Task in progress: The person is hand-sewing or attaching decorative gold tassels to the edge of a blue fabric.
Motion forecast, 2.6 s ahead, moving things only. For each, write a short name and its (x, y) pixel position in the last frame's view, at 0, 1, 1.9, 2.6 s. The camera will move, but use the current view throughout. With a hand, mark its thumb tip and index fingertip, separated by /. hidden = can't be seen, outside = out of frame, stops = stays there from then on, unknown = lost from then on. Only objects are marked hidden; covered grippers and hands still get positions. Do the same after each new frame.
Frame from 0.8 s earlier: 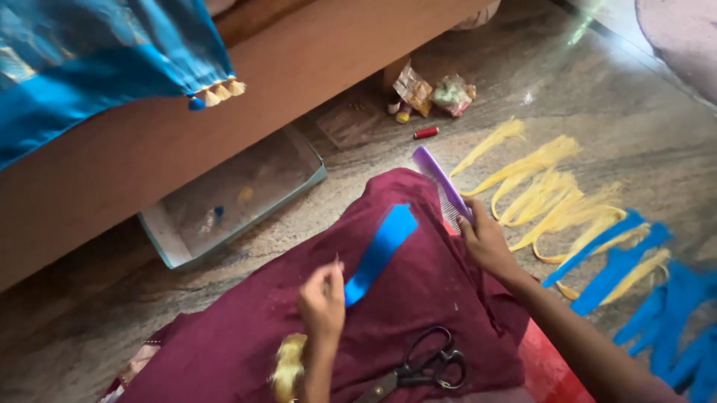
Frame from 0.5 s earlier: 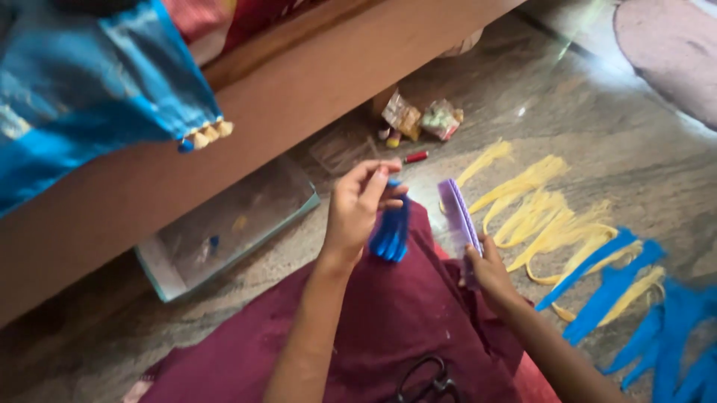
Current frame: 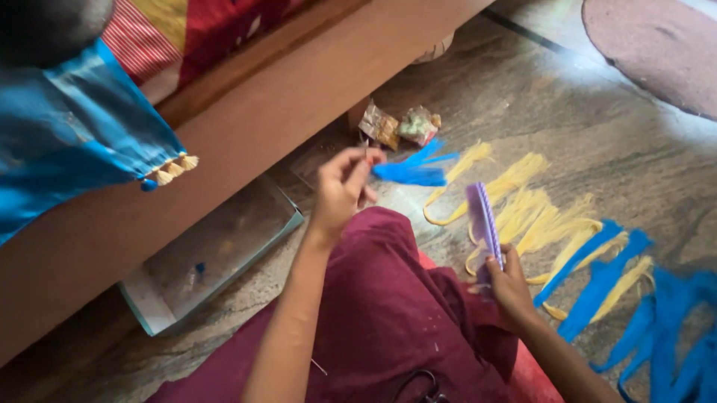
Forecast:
purple plastic comb: (485, 232) (422, 232) (368, 246) (364, 216)
bundle of blue silk thread: (412, 169) (383, 263) (367, 273) (363, 278)
left hand: (366, 158)/(379, 157) (349, 295)/(357, 288) (327, 301)/(327, 296) (322, 310)/(321, 306)
right hand: (489, 256)/(490, 248) (442, 269)/(441, 252) (417, 279)/(398, 255) (400, 251)/(393, 235)

